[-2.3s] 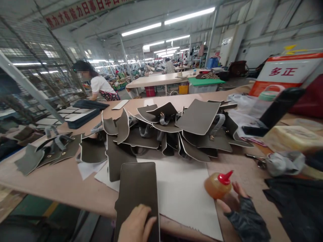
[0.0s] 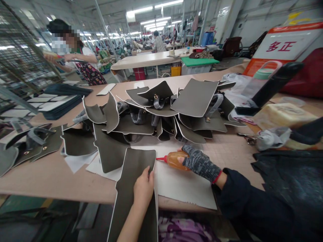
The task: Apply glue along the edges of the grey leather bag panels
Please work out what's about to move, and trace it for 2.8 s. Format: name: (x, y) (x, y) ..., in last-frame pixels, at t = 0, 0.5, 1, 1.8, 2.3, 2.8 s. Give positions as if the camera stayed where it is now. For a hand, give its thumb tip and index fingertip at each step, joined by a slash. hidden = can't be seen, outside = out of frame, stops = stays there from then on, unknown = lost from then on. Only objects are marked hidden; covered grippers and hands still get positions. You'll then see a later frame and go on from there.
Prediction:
amber glue bottle with red nozzle: (177, 160) (176, 158) (177, 160) (185, 187) (190, 205) hidden
right hand: (180, 157)/(180, 150) (180, 156)/(179, 148) (180, 158)/(179, 150) (187, 182)/(184, 175) (191, 199)/(187, 192) unknown

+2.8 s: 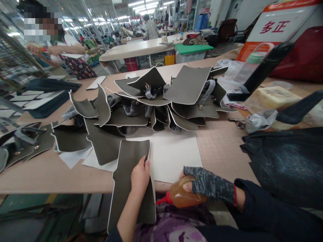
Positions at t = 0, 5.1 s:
grey leather bag panel: (132, 183) (29, 154)
left hand: (146, 162)/(145, 157) (38, 162)/(30, 161)

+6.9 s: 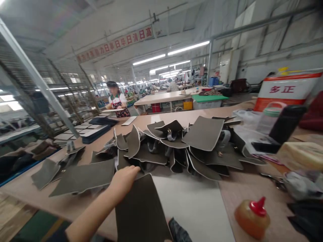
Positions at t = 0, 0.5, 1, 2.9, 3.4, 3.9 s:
amber glue bottle with red nozzle: (252, 218) (252, 218) hidden hidden (186, 187) (187, 190)
grey leather bag panel: (141, 212) (159, 213) (158, 219) (151, 227) stops
left hand: (139, 180)/(143, 181) (178, 213)/(170, 211) (172, 210)/(168, 210) (163, 211)/(164, 197) stops

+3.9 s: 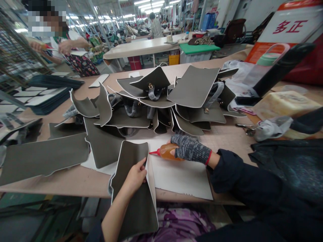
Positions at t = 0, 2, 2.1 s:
amber glue bottle with red nozzle: (170, 152) (191, 200) (191, 201)
right hand: (173, 151)/(169, 144) (193, 196)/(183, 187) (193, 197)/(184, 188)

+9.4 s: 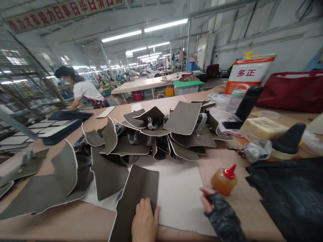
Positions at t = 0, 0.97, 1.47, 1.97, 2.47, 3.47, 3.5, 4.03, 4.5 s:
amber glue bottle with red nozzle: (224, 181) (198, 184) (185, 186) (176, 179) (174, 175) (175, 177) (176, 177) (176, 180) (179, 188)
grey leather bag panel: (136, 204) (135, 216) stops
left hand: (154, 206)/(150, 201) (150, 199)/(151, 188) (151, 192)/(153, 189) (151, 192)/(153, 188) stops

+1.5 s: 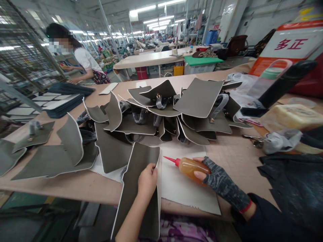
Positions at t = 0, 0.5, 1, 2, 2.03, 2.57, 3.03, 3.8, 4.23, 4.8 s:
amber glue bottle with red nozzle: (193, 170) (183, 163) (182, 158) (183, 160) (183, 161) (184, 163) (186, 171) (193, 196) (197, 206) hidden
right hand: (197, 173)/(195, 162) (187, 164)/(186, 154) (185, 160)/(183, 150) (187, 161)/(184, 152) (187, 162)/(185, 152) (188, 164)/(184, 154) (190, 173)/(186, 163) (198, 197)/(191, 183) (202, 207)/(194, 193) unknown

